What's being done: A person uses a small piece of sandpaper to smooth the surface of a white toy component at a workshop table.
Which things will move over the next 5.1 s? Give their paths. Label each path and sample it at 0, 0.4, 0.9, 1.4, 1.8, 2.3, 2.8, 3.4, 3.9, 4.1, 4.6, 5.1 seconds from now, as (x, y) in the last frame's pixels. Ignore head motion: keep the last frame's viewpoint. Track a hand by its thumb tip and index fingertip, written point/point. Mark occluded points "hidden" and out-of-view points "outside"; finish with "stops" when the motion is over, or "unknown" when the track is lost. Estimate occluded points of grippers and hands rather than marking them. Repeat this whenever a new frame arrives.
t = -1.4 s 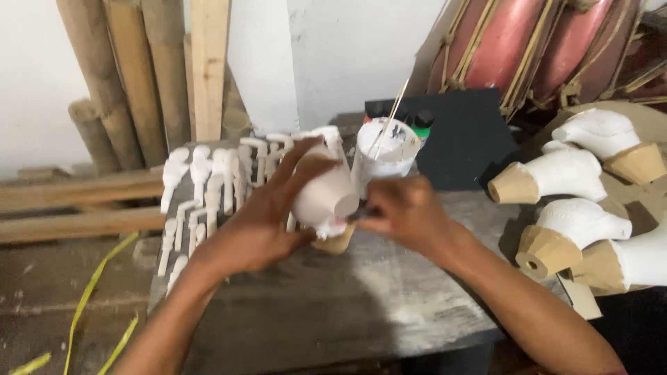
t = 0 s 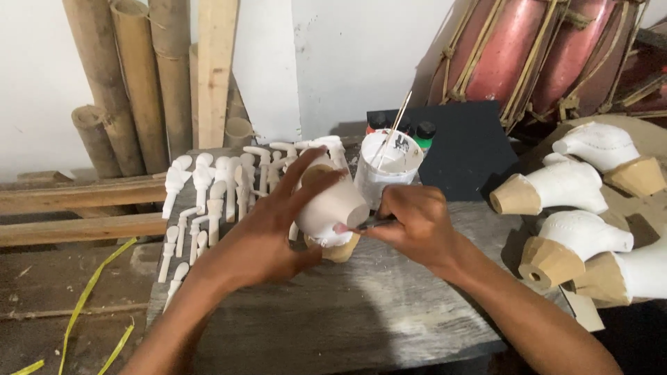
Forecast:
small gray piece of sandpaper: (369, 223) (361, 221) (370, 206) (377, 201) (374, 193) (366, 196) (387, 215) (381, 217) (371, 218) (371, 218) (374, 213) (367, 211)
left hand: (331, 262)/(345, 174) (325, 250)/(341, 172) (343, 239)/(334, 167) (336, 240)/(337, 168) (334, 239)/(329, 163) (331, 246)/(329, 165) (339, 231)/(342, 180) (337, 257)/(334, 189) (326, 248)/(340, 179) (326, 245)/(340, 180) (319, 243)/(330, 163) (313, 237)/(326, 164)
right hand: (343, 236)/(395, 226) (337, 234)/(386, 226) (347, 210)/(395, 223) (346, 214)/(389, 223) (348, 210)/(393, 220) (361, 209)/(414, 219) (371, 223)/(414, 224) (371, 216)/(387, 205) (357, 221)/(372, 209) (358, 220)/(373, 210) (372, 214)/(374, 201) (375, 212)/(373, 195)

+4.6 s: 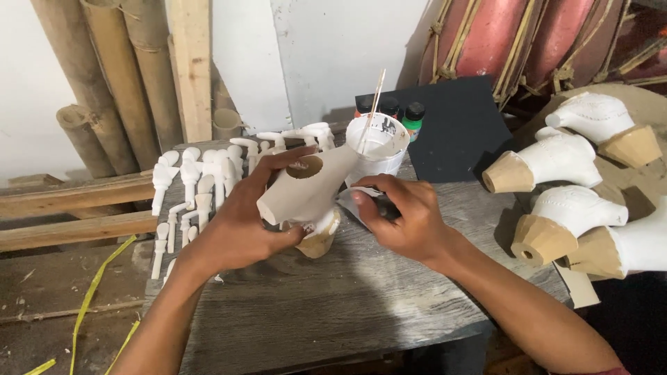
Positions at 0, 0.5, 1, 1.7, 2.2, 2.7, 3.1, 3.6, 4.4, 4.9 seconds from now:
white wooden puppet torso with tan base: (311, 196) (308, 197) (312, 195) (300, 204) (303, 204) (307, 200) (311, 197) (314, 196) stops
small gray piece of sandpaper: (359, 198) (351, 196) (342, 204) (319, 228) (317, 230) (321, 230) (318, 227) (310, 233) (305, 243) (307, 239)
left hand: (303, 232)/(311, 149) (297, 226)/(307, 150) (298, 236)/(319, 169) (285, 237)/(310, 175) (289, 234)/(311, 170) (280, 232)/(321, 173) (284, 228)/(320, 164) (282, 233)/(321, 171) (282, 238)/(327, 173) (281, 235)/(323, 167)
right hand: (356, 199)/(358, 186) (359, 197)/(357, 179) (343, 210)/(349, 189) (306, 236)/(327, 215) (306, 236)/(336, 225) (305, 239)/(335, 224) (307, 231)/(331, 222) (312, 242)/(338, 236) (325, 229)/(338, 247) (320, 226)/(334, 240)

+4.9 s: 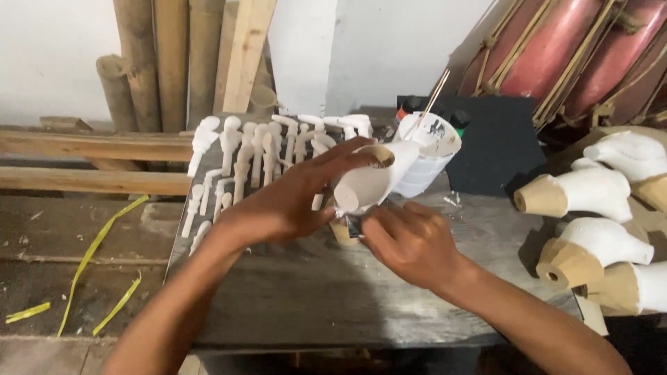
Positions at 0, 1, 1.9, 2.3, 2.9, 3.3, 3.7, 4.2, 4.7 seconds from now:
small gray piece of sandpaper: (354, 225) (367, 218) (358, 229) (384, 212) (387, 213) (378, 209) (379, 218) (383, 208) (381, 206)
left hand: (326, 217)/(383, 158) (340, 223)/(386, 160) (337, 232)/(385, 166) (342, 229)/(381, 164) (346, 219)/(383, 162) (340, 215)/(384, 161) (336, 220)/(381, 166) (345, 218)/(384, 164) (349, 214)/(383, 159)
right hand: (370, 214)/(380, 230) (368, 213)/(388, 220) (366, 227)/(377, 231) (379, 222)/(384, 213) (371, 212)/(402, 215) (384, 204)/(387, 207) (383, 218)/(387, 215) (385, 202)/(379, 208) (381, 210)/(389, 209)

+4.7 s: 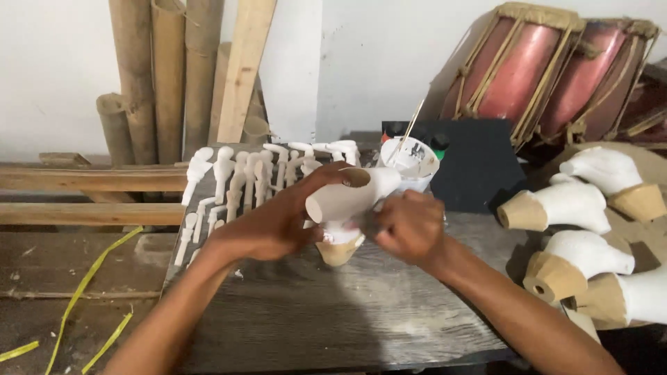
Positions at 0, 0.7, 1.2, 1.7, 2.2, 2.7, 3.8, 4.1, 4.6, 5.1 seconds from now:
small gray piece of sandpaper: (366, 223) (373, 227) (382, 209) (367, 224) (352, 243) (363, 231) (356, 241) (355, 241) (354, 233) (351, 238)
left hand: (335, 231)/(364, 179) (330, 239)/(364, 189) (331, 242)/(366, 190) (345, 241)/(371, 188) (328, 242)/(365, 185) (332, 243)/(361, 190) (328, 239)/(356, 178) (328, 239)/(353, 191) stops
right hand: (366, 227)/(374, 225) (368, 224)/(388, 228) (359, 216)/(390, 223) (370, 226)/(376, 230) (368, 236)/(363, 227) (360, 229)/(386, 232) (371, 224)/(380, 238) (371, 224)/(380, 239) (367, 218)/(380, 234) (359, 222)/(374, 235)

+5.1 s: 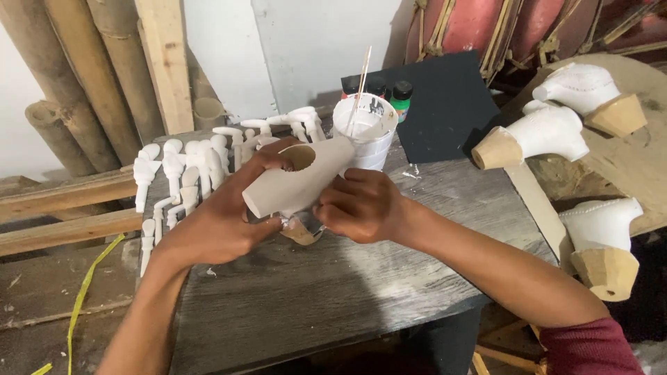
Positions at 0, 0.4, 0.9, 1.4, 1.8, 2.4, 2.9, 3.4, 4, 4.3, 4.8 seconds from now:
white wooden puppet torso with tan base: (298, 185) (299, 184) (297, 182) (297, 185) (297, 178) (296, 172) (291, 171) (295, 174) stops
small gray piece of sandpaper: (307, 221) (311, 214) (306, 212) (302, 219) (304, 201) (294, 204) (296, 200) (295, 208) (295, 207) (297, 208) (296, 216)
left hand: (280, 230)/(296, 172) (279, 230)/(297, 168) (286, 224)/(294, 167) (289, 226)/(299, 165) (284, 224)/(301, 155) (283, 214)/(302, 147) (278, 215)/(300, 147) (272, 214)/(299, 149) (275, 212)/(299, 152) (279, 212)/(300, 154) (281, 216)/(298, 153)
right hand: (314, 203)/(332, 213) (315, 204)/(338, 213) (331, 188)/(339, 209) (318, 198)/(329, 213) (317, 190)/(328, 200) (318, 184)/(325, 203) (304, 183)/(323, 202) (319, 184)/(329, 208) (320, 184)/(330, 208) (321, 186)/(332, 208) (319, 188)/(327, 211)

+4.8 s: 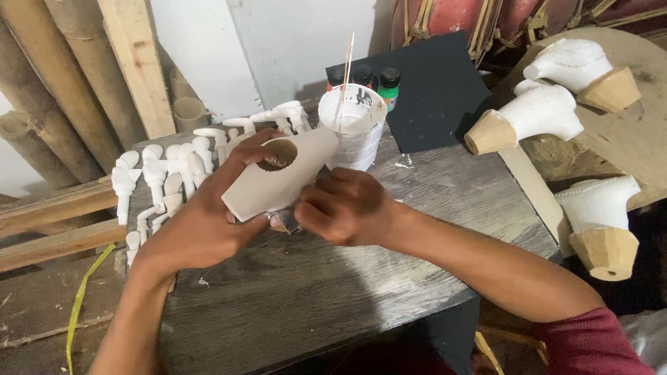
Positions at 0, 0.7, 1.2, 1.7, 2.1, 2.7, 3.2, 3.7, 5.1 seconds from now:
small gray piece of sandpaper: (287, 220) (289, 208) (295, 218) (302, 212) (299, 213) (307, 221) (308, 211) (308, 202) (300, 222)
left hand: (270, 222)/(283, 153) (277, 219)/(282, 155) (269, 221)/(285, 144) (264, 230)/(288, 153) (258, 229)/(283, 158) (257, 230)/(284, 157) (261, 232)/(283, 151) (256, 234)/(284, 153) (263, 231)/(284, 161)
right hand: (308, 188)/(319, 212) (306, 189)/(318, 206) (312, 208)/(321, 205) (321, 191)/(328, 204) (312, 200)/(325, 203) (311, 204)/(323, 210) (312, 209)/(319, 200) (317, 201)/(319, 200) (312, 211)/(321, 211)

